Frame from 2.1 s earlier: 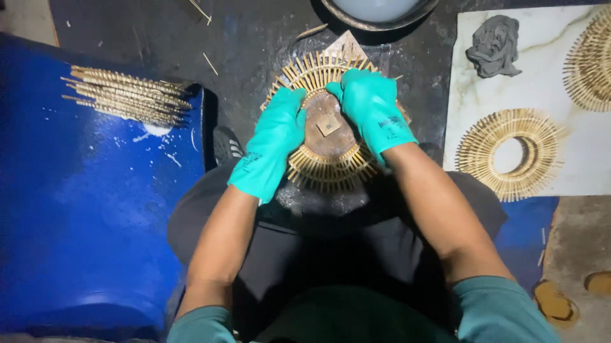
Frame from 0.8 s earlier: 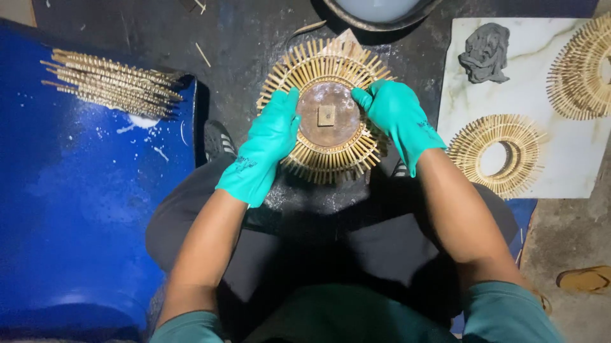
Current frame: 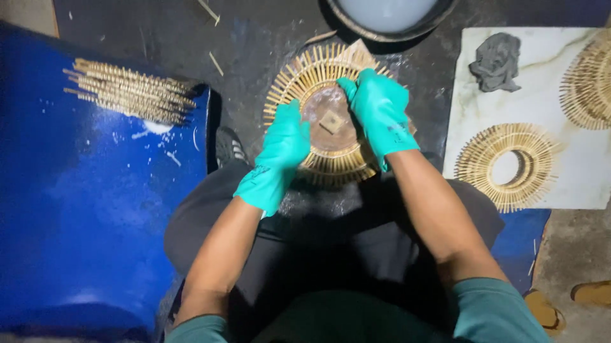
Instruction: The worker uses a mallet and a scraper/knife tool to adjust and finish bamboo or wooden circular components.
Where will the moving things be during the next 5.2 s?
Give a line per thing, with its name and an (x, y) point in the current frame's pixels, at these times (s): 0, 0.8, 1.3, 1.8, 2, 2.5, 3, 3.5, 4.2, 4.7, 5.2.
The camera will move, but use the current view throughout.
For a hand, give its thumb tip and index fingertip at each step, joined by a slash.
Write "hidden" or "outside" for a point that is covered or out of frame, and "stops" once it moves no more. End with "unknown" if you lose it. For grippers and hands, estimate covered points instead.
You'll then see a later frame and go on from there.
spoked bamboo ring frame: (334, 116) (331, 110) (325, 104) (356, 113) (325, 88) (319, 102) (324, 99) (318, 100) (305, 98) (326, 116) (332, 108)
brown wooden disc: (331, 122) (330, 115) (326, 109) (378, 133) (378, 133) (378, 133) (378, 133) (335, 108) (363, 121) (331, 122) (337, 112)
left hand: (307, 123)/(293, 100) (292, 111)/(291, 94) (307, 124)/(293, 95) (332, 172)/(349, 147) (269, 126)/(276, 92) (259, 120)/(256, 107) (330, 137)/(324, 83) (319, 143)/(342, 81) (300, 107)/(298, 84) (254, 101)/(266, 101) (341, 131)/(310, 87)
right hand: (341, 83)/(365, 86) (403, 72)/(407, 99) (403, 77)/(416, 90) (408, 85)/(402, 103) (426, 75)/(418, 71) (372, 94)/(389, 104) (376, 92)/(386, 99) (373, 103)/(391, 104) (415, 72)/(402, 62) (381, 95)/(378, 113) (384, 130)/(416, 119)

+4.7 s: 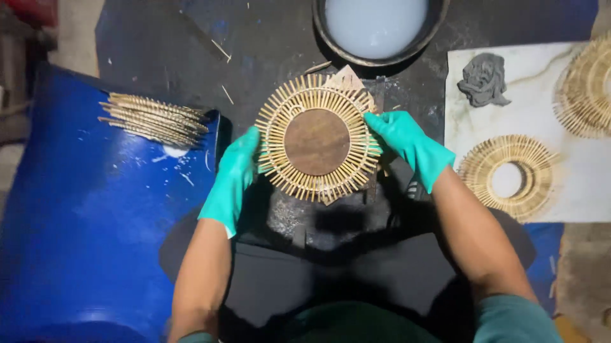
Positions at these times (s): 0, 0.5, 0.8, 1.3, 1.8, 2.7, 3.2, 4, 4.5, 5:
spoked bamboo ring frame: (317, 138) (321, 131) (327, 131) (328, 130) (339, 127) (324, 130) stops
brown wooden disc: (317, 142) (322, 133) (327, 133) (327, 130) (338, 125) (324, 130) (326, 127) stops
flat bamboo stick: hidden hidden hidden (401, 120) (373, 135) (420, 129) (412, 130) (377, 215) (379, 214) (411, 136)
long dark metal blade: hidden hidden hidden hidden (414, 134) (431, 89) (411, 88) (410, 201) (415, 200) (461, 107)
left hand: (253, 130)/(265, 130) (331, 150)/(301, 115) (330, 153)/(312, 112) (334, 153)/(323, 115) (338, 111)/(337, 110) (336, 158)/(317, 115) (337, 160)/(325, 114) (340, 155)/(328, 110) (338, 157)/(330, 113) (338, 160)/(333, 110)
right hand: (366, 116)/(366, 132) (380, 149)/(412, 137) (381, 149)/(396, 149) (415, 139)/(408, 150) (430, 154)/(435, 150) (414, 125)/(431, 123) (399, 130)/(421, 122) (395, 205)/(378, 206) (398, 205)/(382, 202) (411, 131)/(426, 130)

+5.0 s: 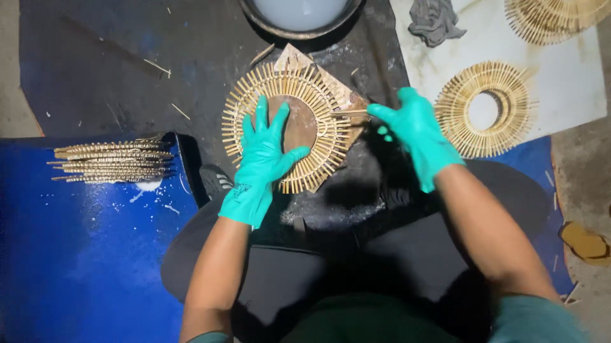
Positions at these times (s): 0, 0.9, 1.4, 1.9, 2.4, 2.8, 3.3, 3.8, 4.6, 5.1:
spoked bamboo ring frame: (286, 128) (293, 138) (289, 148) (293, 142) (285, 135) (296, 130) (295, 134) (286, 146) (286, 146) (286, 131)
brown wooden disc: (286, 126) (292, 141) (288, 149) (292, 143) (283, 136) (293, 130) (294, 133) (284, 145) (284, 145) (286, 131)
flat bamboo stick: (370, 112) hidden hidden hidden hidden (363, 112) (398, 104) (333, 154) (342, 127) (376, 113)
long dark metal blade: (390, 86) hidden hidden hidden hidden hidden hidden (355, 114) (366, 89) (375, 87)
left hand: (306, 156)/(285, 107) (291, 142)/(275, 120) (300, 141)/(274, 92) (304, 136)/(280, 88) (310, 154)/(276, 105) (305, 158)/(273, 114) (305, 153)/(282, 111) (290, 117)/(293, 120) (313, 135)/(292, 119) (307, 152)/(273, 112)
right hand: (369, 108)/(385, 101) (363, 131)/(368, 125) (302, 99)/(322, 97) (302, 92)/(322, 93) (353, 123)/(383, 111) (360, 127)/(381, 114) (380, 113)/(384, 124) (351, 147)/(359, 131) (347, 116)/(352, 118) (364, 112)/(383, 101)

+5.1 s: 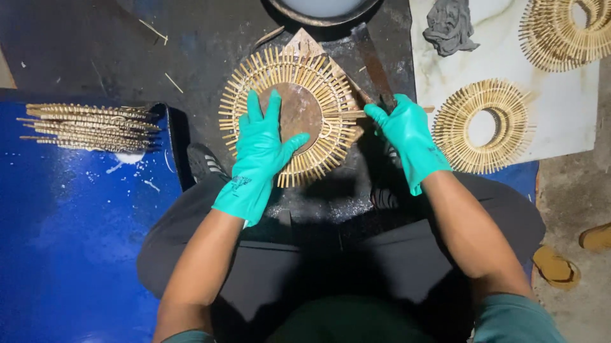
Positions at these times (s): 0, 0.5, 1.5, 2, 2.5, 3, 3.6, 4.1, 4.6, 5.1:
spoked bamboo ring frame: (288, 116) (291, 115) (292, 114) (290, 108) (293, 107) (296, 111) (298, 107) (298, 107) (297, 108) (302, 112)
brown wooden disc: (289, 115) (292, 115) (293, 113) (293, 108) (296, 107) (298, 111) (299, 107) (299, 107) (299, 107) (303, 112)
flat bamboo stick: (377, 112) (382, 103) (377, 107) (345, 143) (351, 139) (378, 114) (385, 97) (377, 140) (354, 195) (362, 200)
long dark metal blade: (381, 86) (391, 75) (379, 77) (463, 154) (454, 147) (408, 87) (419, 71) (409, 149) (378, 207) (385, 214)
left hand: (304, 141)/(275, 95) (304, 147)/(275, 100) (307, 151)/(285, 98) (309, 144)/(291, 93) (307, 146)/(293, 93) (310, 150)/(290, 94) (311, 150)/(291, 93) (312, 146)/(291, 94) (313, 144)/(291, 91) (306, 154)/(302, 101)
right hand: (366, 110)/(386, 102) (375, 99)/(391, 99) (369, 104)/(385, 105) (374, 135)/(370, 123) (368, 135)/(367, 127) (377, 109)/(401, 102) (383, 93)/(400, 88) (389, 132)/(388, 138) (371, 176)/(358, 187) (368, 184)/(361, 199)

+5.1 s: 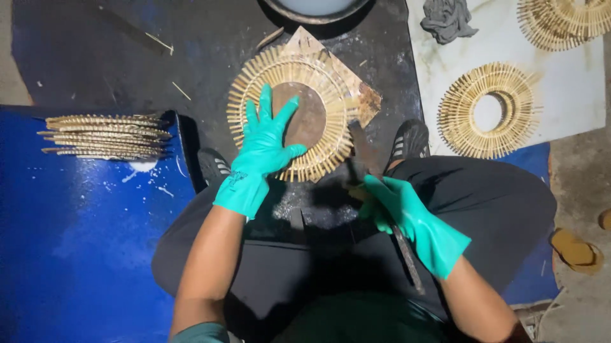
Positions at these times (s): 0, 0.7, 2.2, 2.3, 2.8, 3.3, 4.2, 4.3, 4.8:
flat bamboo stick: (362, 194) (355, 192) (360, 179) (374, 145) (370, 109) (374, 103) (374, 109) (372, 112) (356, 187)
long dark metal blade: (387, 207) (378, 204) (389, 187) (412, 139) (385, 90) (380, 86) (380, 92) (387, 95) (383, 203)
left hand: (303, 154)/(294, 102) (311, 149)/(296, 98) (304, 149)/(292, 103) (311, 146)/(288, 101) (310, 147)/(283, 94) (306, 149)/(277, 99) (305, 150)/(287, 99) (306, 148)/(285, 99) (308, 151)/(289, 101)
right hand: (367, 178)/(361, 194) (361, 180)/(350, 192) (372, 168)/(367, 172) (385, 143)/(390, 141) (367, 105)/(387, 98) (364, 103)/(389, 104) (361, 111)/(382, 105) (366, 109)/(383, 105) (371, 175)/(356, 191)

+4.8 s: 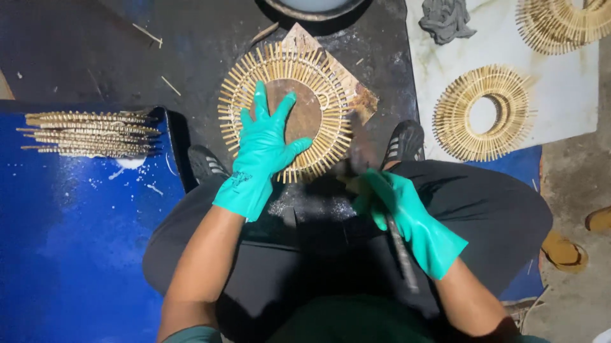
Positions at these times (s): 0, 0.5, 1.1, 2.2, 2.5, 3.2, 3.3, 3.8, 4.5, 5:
flat bamboo stick: (357, 185) (362, 188) (377, 110) (377, 112) (379, 111) (386, 101) (385, 103) (370, 166) (382, 148) (382, 107)
long dark metal blade: (384, 202) (388, 196) (384, 91) (382, 95) (384, 93) (394, 81) (390, 85) (404, 190) (413, 164) (389, 88)
left hand: (309, 146)/(291, 95) (305, 150)/(294, 99) (309, 147)/(288, 93) (310, 141)/(283, 90) (308, 146)/(287, 94) (307, 151)/(294, 97) (309, 150)/(296, 95) (306, 149)/(295, 95) (303, 154)/(303, 105) (313, 149)/(294, 94)
right hand: (373, 173)/(356, 189) (372, 168)/(359, 184) (366, 110)/(383, 110) (365, 107)/(382, 107) (367, 111)/(386, 104) (377, 97)/(388, 98) (373, 103)/(390, 103) (385, 149)/(375, 153) (391, 139)/(389, 141) (371, 105)/(388, 102)

